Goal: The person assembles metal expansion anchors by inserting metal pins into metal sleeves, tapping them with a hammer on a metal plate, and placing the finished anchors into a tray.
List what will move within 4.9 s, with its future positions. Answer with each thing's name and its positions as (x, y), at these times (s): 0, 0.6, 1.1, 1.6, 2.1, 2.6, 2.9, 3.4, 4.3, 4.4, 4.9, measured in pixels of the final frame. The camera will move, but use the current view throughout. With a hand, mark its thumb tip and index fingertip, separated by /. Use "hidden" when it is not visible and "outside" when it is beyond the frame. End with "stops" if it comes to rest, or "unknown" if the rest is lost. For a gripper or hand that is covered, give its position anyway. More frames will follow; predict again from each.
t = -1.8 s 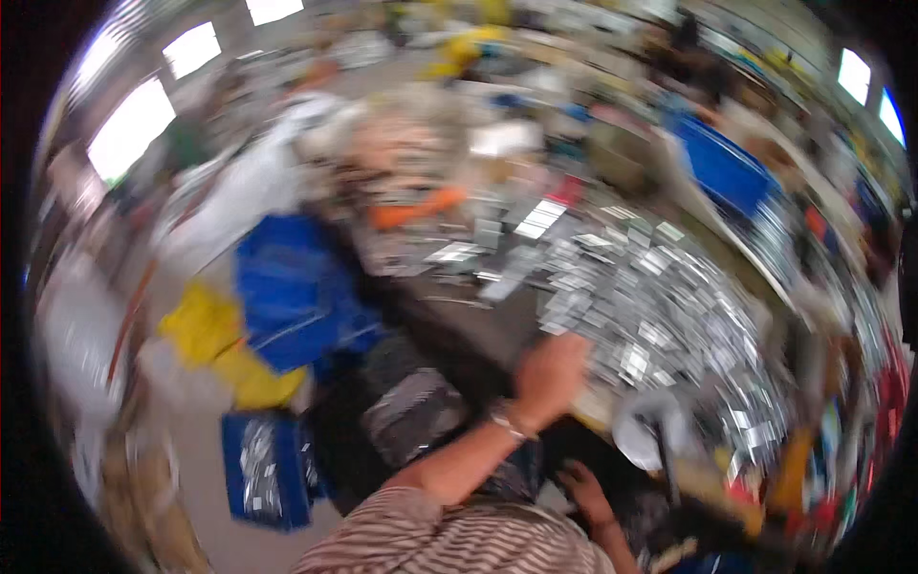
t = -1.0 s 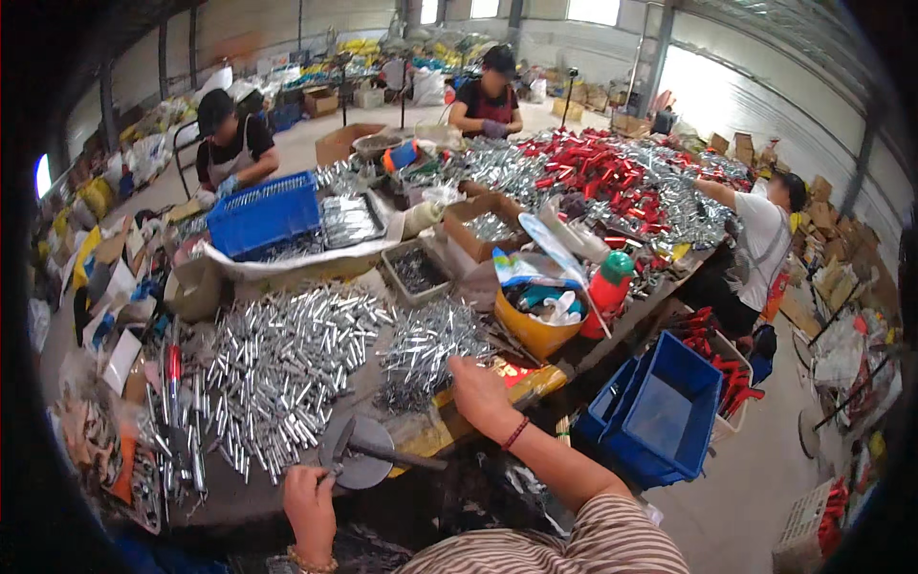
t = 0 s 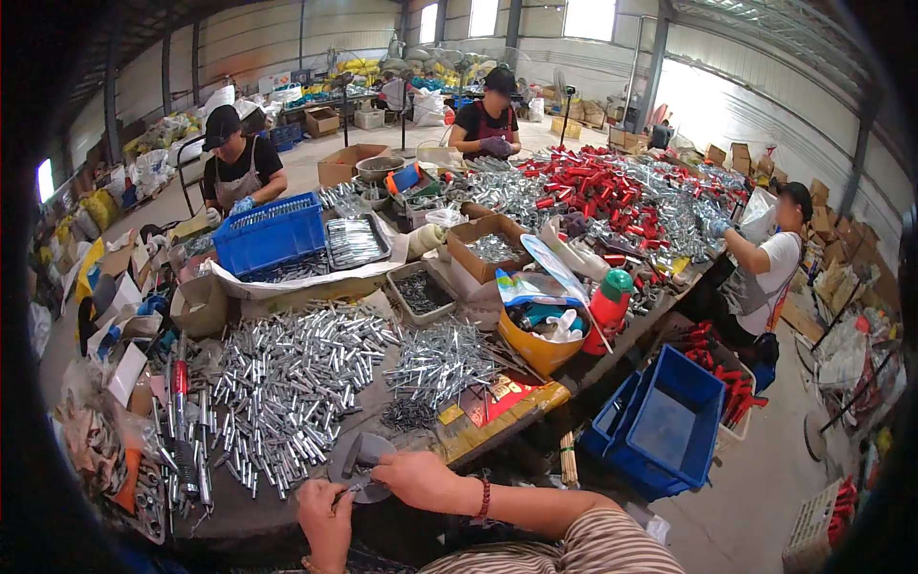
dark-handled hammer: (370, 459) (370, 459) (370, 459) (370, 459) (370, 459) (370, 459) (370, 459) (370, 459) (370, 459) (373, 453) (385, 476)
silver metal sleeve: (341, 494) (359, 488) (356, 496) (362, 496) stops
thin metal pin: (361, 484) (376, 479) (374, 488) (376, 490) (390, 486) (391, 484) (392, 484) (374, 488) (379, 484) (389, 479) (388, 482)
right hand: (389, 483)/(383, 475) (399, 479)/(396, 476) (397, 487)/(392, 481) (395, 491)/(391, 486) (426, 432)/(424, 422) (415, 429)/(419, 420) (419, 425)/(423, 415) (381, 485)/(380, 473) (389, 476)/(378, 463) (406, 460)/(396, 444) (426, 487)/(402, 482)

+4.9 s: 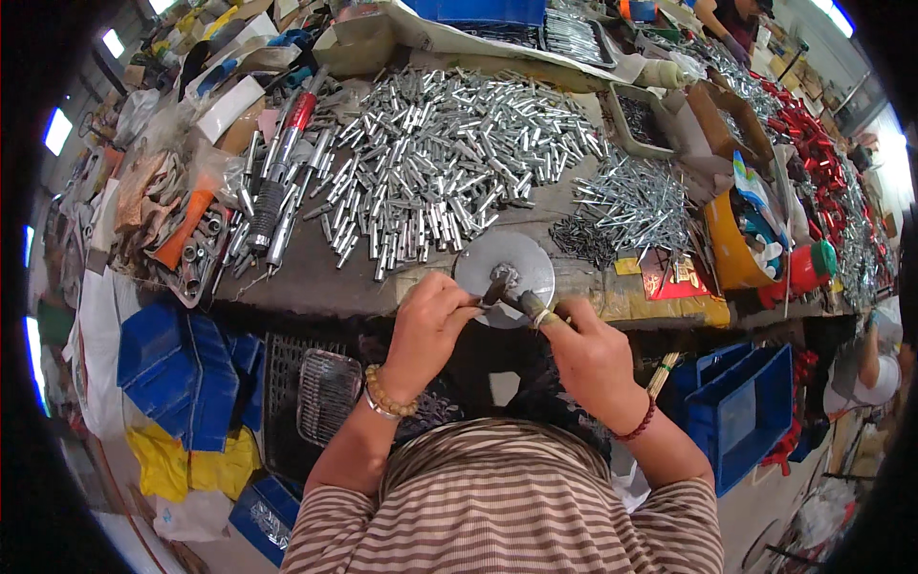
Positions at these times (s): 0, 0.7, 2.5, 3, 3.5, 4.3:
dark-handled hammer: (528, 304) (552, 267) stops
left hand: (474, 312)/(468, 305) (473, 309)/(471, 300) (330, 414)/(311, 407) (328, 420)/(310, 416) (327, 407)/(326, 409) (373, 278)/(361, 252)
right hand: (558, 337)/(538, 319) (542, 320)/(543, 306) unknown

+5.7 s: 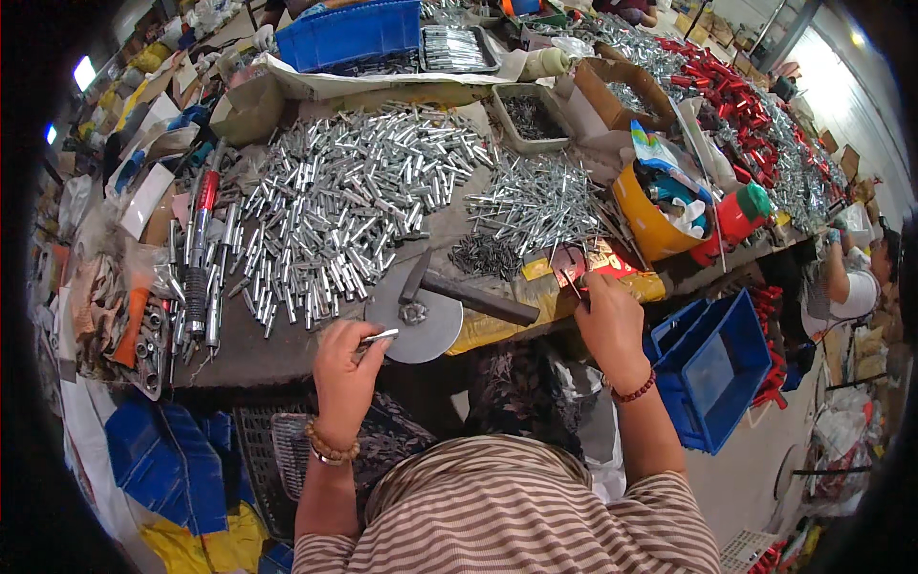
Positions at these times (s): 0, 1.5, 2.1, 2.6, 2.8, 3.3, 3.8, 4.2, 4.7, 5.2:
silver metal sleeve: (379, 336) (400, 343) stops
thin metal pin: (574, 287) (420, 340) (437, 338) (440, 334) (419, 338) (427, 336) (435, 334) (441, 333) (437, 333) (432, 364)
left hand: (383, 343)/(375, 332) (394, 351)/(392, 341) (391, 351)/(389, 341) (400, 350)/(394, 342) (398, 348)/(394, 341) (401, 348)/(394, 342) (391, 347)/(388, 338) (399, 349)/(394, 342) (396, 349)/(390, 342) (395, 352)/(393, 335)
right hand: (582, 303)/(589, 285) (447, 344)/(439, 338) (490, 277)/(486, 266) (471, 296)/(475, 279) (428, 339)/(431, 322) (427, 344)/(421, 330) (429, 337)/(420, 329) (486, 323)/(474, 297) (472, 332)/(459, 314) (456, 381)/(462, 366)

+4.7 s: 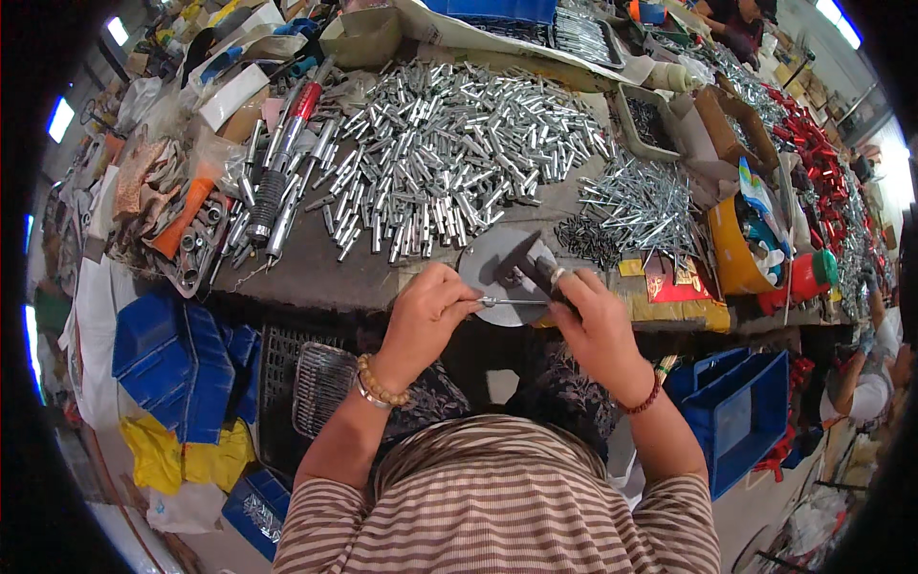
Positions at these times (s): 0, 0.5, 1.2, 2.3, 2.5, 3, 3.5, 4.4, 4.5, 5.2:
silver metal sleeve: (485, 301) (487, 305) (417, 314) hidden hidden hidden hidden hidden hidden hidden
thin metal pin: (522, 301) (509, 331) (439, 358) hidden hidden hidden hidden hidden hidden hidden
silver metal sleeve: hidden hidden hidden hidden hidden hidden (442, 289) (478, 298) (477, 299) (489, 307)
left hand: (475, 307)/(472, 298) (474, 310)/(479, 292) (422, 339)/(400, 311) (298, 391)/(297, 393) (308, 315)/(306, 314) (384, 254)/(383, 220) (451, 304)/(456, 267) (474, 307)/(470, 295) (473, 307)/(470, 295) (479, 312)/(479, 302)
right hand: (558, 310)/(552, 289) (526, 355)/(537, 341) (487, 386)/(486, 369) (487, 392)/(488, 378) (477, 396)/(480, 377) (509, 386)/(513, 362) (620, 234)/(619, 224) (529, 311)/(530, 308) (528, 309)/(530, 306) (525, 309)/(525, 302)

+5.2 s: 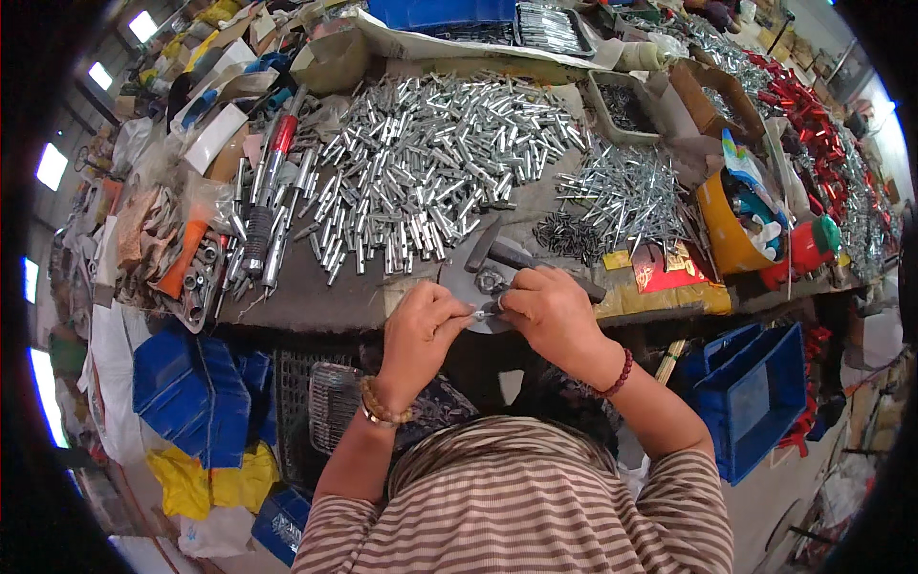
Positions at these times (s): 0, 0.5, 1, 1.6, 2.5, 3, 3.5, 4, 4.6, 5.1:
dark-handled hammer: (519, 260) (519, 260) (519, 260) (519, 260) (519, 260) (518, 256) (528, 337) (508, 271) (516, 272) (516, 272)
silver metal sleeve: (475, 314) (475, 316) (479, 314) (471, 310) (475, 311) (478, 311) (473, 310) (468, 314) (461, 319) (349, 382)
thin metal pin: (492, 314) (513, 311) (493, 314) hidden hidden (515, 311) (512, 304) (501, 312) (480, 357) (377, 401)
left hand: (466, 321)/(464, 311) (470, 323)/(465, 315) (470, 320)/(466, 314) (458, 318)/(458, 312) (469, 318)/(464, 312) (469, 317)/(466, 308) (465, 318)/(462, 311) (460, 318)/(457, 311) (462, 341)/(436, 302) (357, 387)/(342, 380)
right hand: (511, 313)/(510, 306) (546, 244)/(550, 231) (503, 311)/(515, 298) (490, 321)/(493, 309) (492, 317)/(496, 304) (549, 280)/(549, 264) (550, 357)/(534, 343) (536, 313)/(531, 299) (486, 386)/(496, 378) (490, 389)/(481, 376)

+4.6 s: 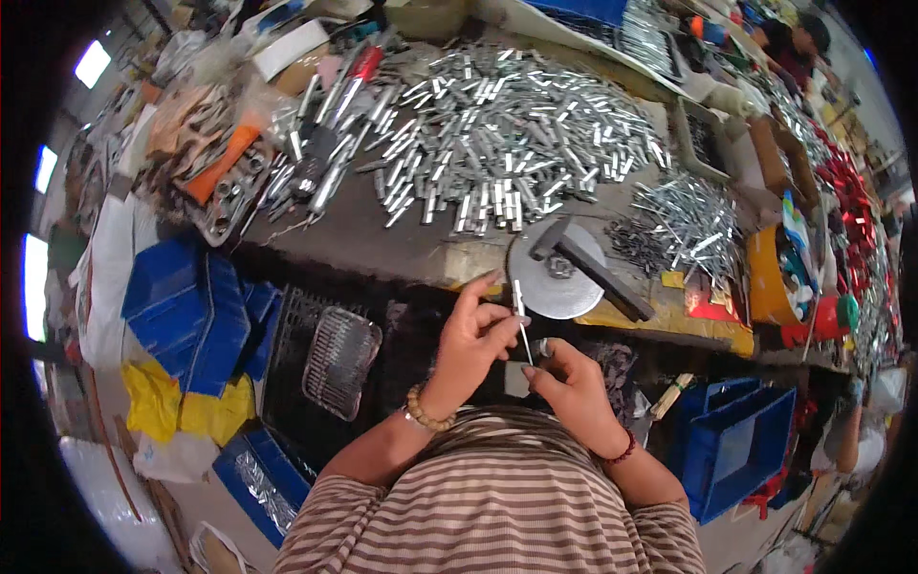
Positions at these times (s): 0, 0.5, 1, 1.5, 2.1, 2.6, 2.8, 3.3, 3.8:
silver metal sleeve: (518, 298) (366, 334) hidden hidden hidden hidden hidden hidden hidden
thin metal pin: (526, 342) (390, 360) hidden hidden hidden hidden hidden hidden hidden
silver metal sleeve: hidden hidden hidden hidden hidden (448, 238) (506, 282) (530, 289) (523, 292)
thin metal pin: hidden hidden hidden hidden hidden hidden hidden (580, 295) (551, 298)
left hand: (516, 321)/(495, 275) (373, 341)/(358, 329) (339, 375)/(327, 371) (313, 338)/(313, 339) (462, 226)/(461, 189) (457, 248)/(451, 213) (512, 292)/(511, 272) (522, 294)/(520, 282) (522, 301)/(523, 286)
right hand: (524, 372)/(535, 366) (522, 376)/(515, 360) (514, 378)/(506, 367) (512, 378)/(512, 370) (522, 380)/(524, 363) (673, 294)/(677, 284) (677, 268)/(677, 260) (601, 312)/(602, 304) (571, 311)/(574, 305)

